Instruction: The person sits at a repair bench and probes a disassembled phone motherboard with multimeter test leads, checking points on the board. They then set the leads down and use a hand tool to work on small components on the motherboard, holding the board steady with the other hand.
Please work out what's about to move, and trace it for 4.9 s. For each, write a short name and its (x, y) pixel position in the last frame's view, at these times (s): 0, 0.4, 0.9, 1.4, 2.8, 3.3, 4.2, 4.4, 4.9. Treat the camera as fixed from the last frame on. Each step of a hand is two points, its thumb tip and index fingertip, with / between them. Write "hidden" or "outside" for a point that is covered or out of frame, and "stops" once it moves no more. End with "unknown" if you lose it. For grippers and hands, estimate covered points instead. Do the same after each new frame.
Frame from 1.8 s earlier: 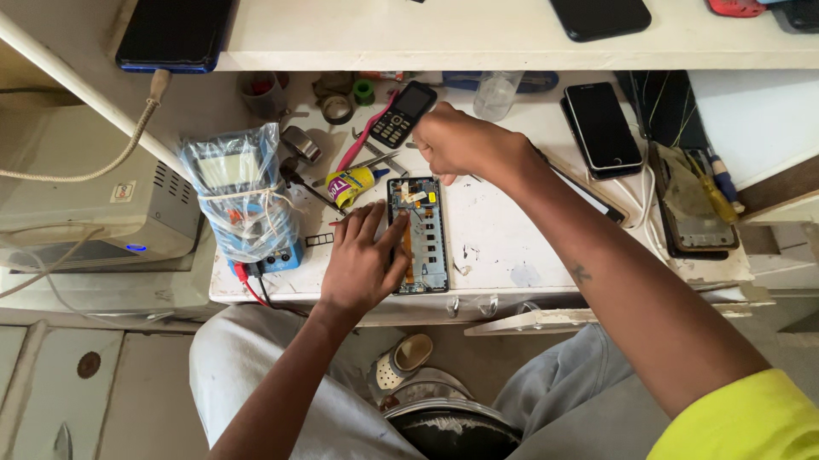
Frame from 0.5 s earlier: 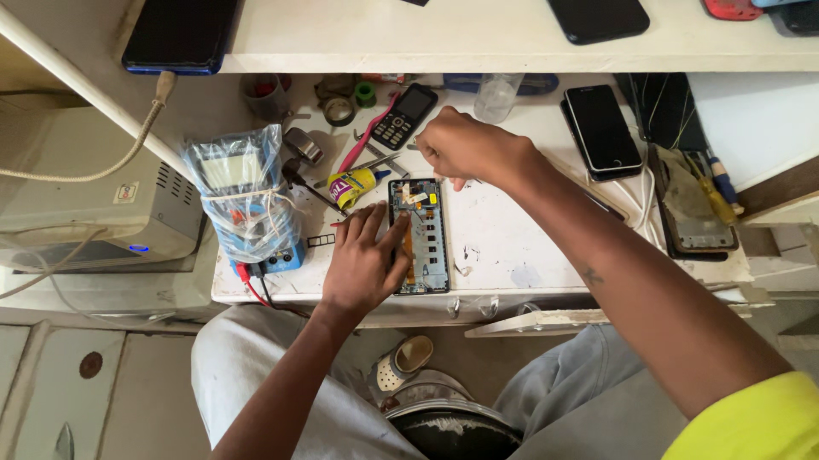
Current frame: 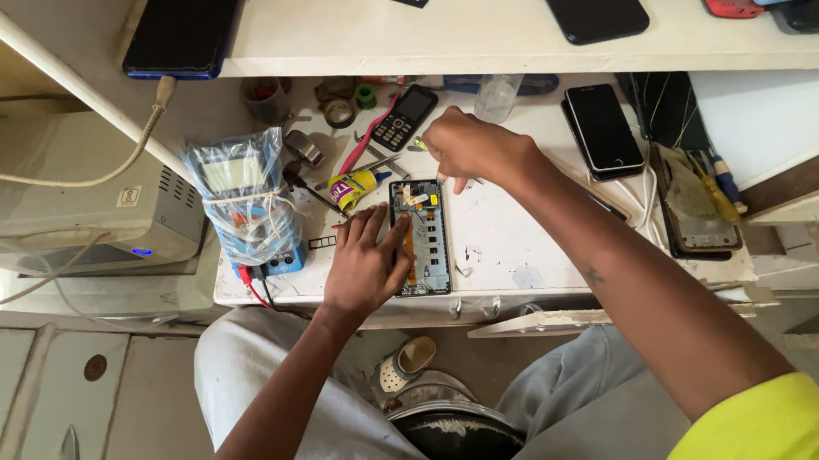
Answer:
right hand: (446, 171)/(454, 167) (442, 170)/(452, 166) (435, 170)/(461, 164) (447, 163)/(456, 159) (441, 167)/(440, 166) (435, 171)/(437, 156) (433, 168)/(442, 162) (430, 170)/(420, 153) (436, 168)/(428, 157)

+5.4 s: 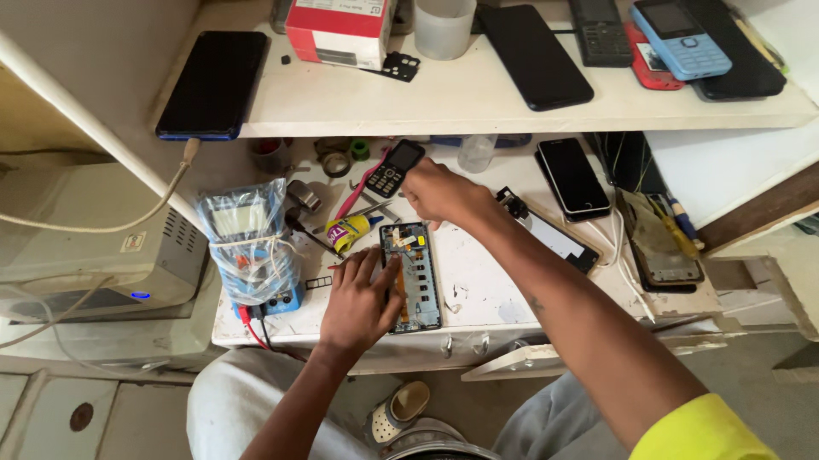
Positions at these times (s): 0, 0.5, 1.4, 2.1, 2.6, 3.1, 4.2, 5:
right hand: (429, 206)/(426, 206) (424, 212)/(422, 207) (427, 217)/(427, 209) (431, 212)/(433, 220) (439, 215)/(440, 219) (436, 216)/(433, 218) (439, 214)/(438, 217) (465, 239)/(452, 221)

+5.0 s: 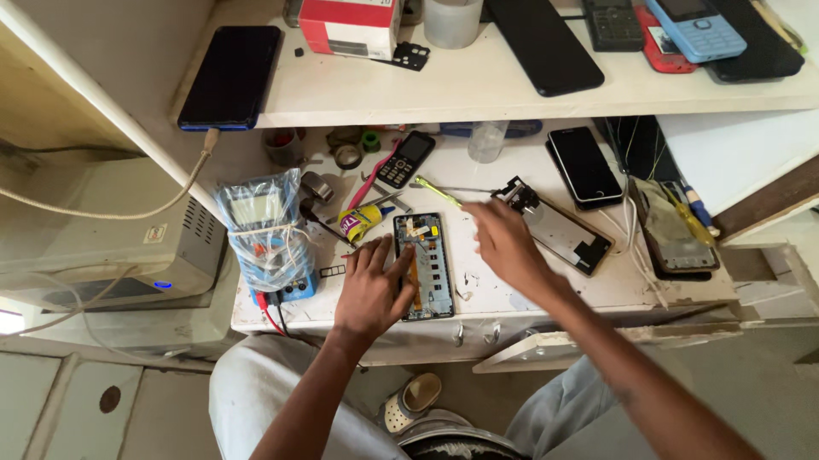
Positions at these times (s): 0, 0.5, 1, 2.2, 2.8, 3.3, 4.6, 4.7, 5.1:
disassembled smartphone with exposed motherboard: (424, 266) (422, 266) (423, 267) (425, 266) (425, 266) (428, 268) (435, 281) stops
slim metal precision screwdriver: hidden (491, 225) (492, 227) (497, 229) (496, 229) (495, 230) (429, 240) stops
left hand: (410, 282)/(409, 244) (409, 285)/(404, 244) (411, 283)/(415, 249) (415, 282)/(405, 244) (413, 279)/(398, 231) (415, 283)/(400, 246) (423, 300)/(412, 257) stops
right hand: (475, 229)/(462, 211) (499, 250)/(489, 232) (498, 251)/(487, 238) (504, 245)/(501, 235) (503, 247)/(499, 235) (503, 248)/(499, 236) (429, 248)/(430, 236) stops

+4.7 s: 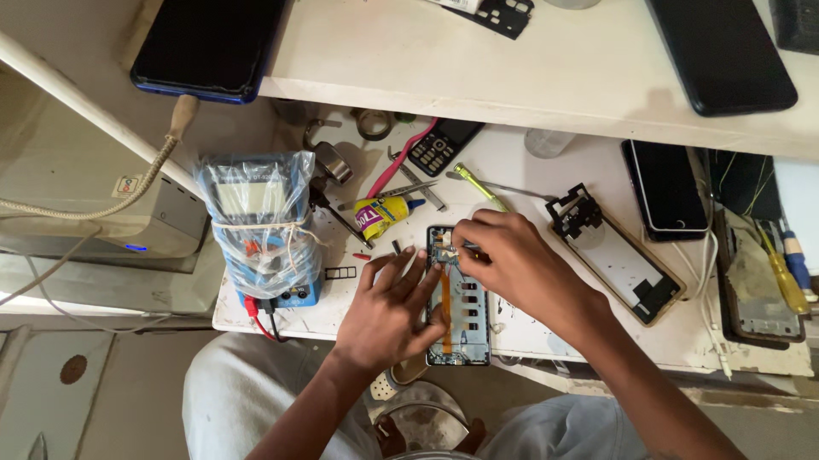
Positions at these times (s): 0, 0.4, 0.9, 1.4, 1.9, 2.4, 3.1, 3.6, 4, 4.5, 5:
slim metal precision screwdriver: (462, 252) (466, 248) (462, 247) (463, 246) (463, 245) (464, 244) (463, 244) (463, 244) (441, 224) (421, 212) (434, 218)
right hand: (459, 259)/(462, 247) (460, 259)/(463, 245) (456, 256)/(458, 242) (455, 255)/(459, 243) (456, 254)/(461, 244) (459, 256)/(462, 244) (459, 255)/(460, 244) (457, 254)/(456, 243) (440, 232)/(461, 239) (445, 227)/(442, 224) (448, 230)/(439, 226)

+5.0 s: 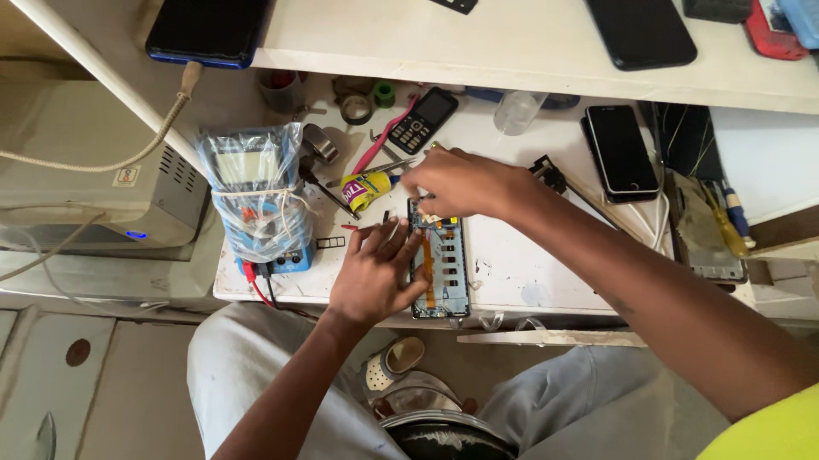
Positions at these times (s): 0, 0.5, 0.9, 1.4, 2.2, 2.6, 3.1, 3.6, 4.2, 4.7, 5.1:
slim metal precision screwdriver: (415, 189) (407, 180) (410, 175) (401, 161) (393, 163) (396, 170) (401, 168) (399, 168) (397, 166) (395, 177) (398, 166)
right hand: (427, 200)/(419, 196) (415, 193)/(417, 192) (414, 189)/(438, 197) (404, 193)/(415, 176) (407, 182)/(392, 163) (406, 192)/(417, 183) (418, 187)/(417, 187) (408, 186)/(404, 174) (403, 176)/(404, 179) (406, 187)/(391, 175) (400, 191)/(398, 175)

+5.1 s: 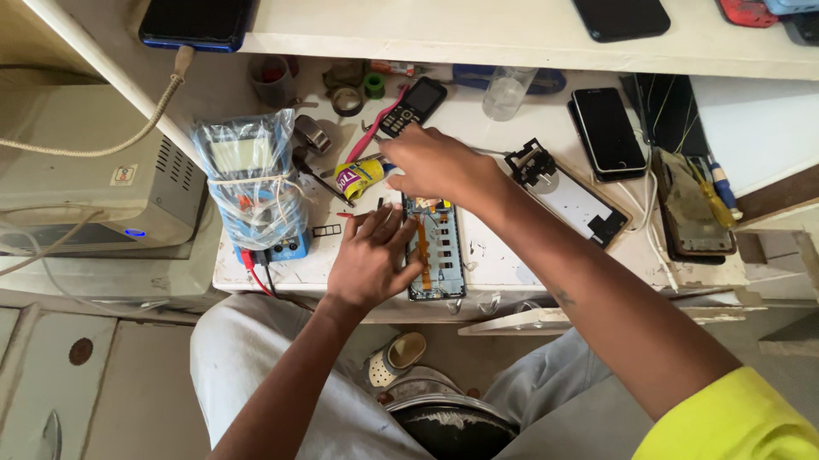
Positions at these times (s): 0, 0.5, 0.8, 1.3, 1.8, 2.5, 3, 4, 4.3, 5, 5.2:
right hand: (394, 179)/(391, 164) (416, 174)/(420, 180) (399, 182)/(405, 167) (407, 182)/(411, 170) (403, 174)/(409, 166) (402, 176)/(403, 168) (401, 185)/(389, 163) (395, 181)/(389, 165) (410, 178)/(398, 167) (407, 183)/(401, 158) (402, 171)/(407, 163)

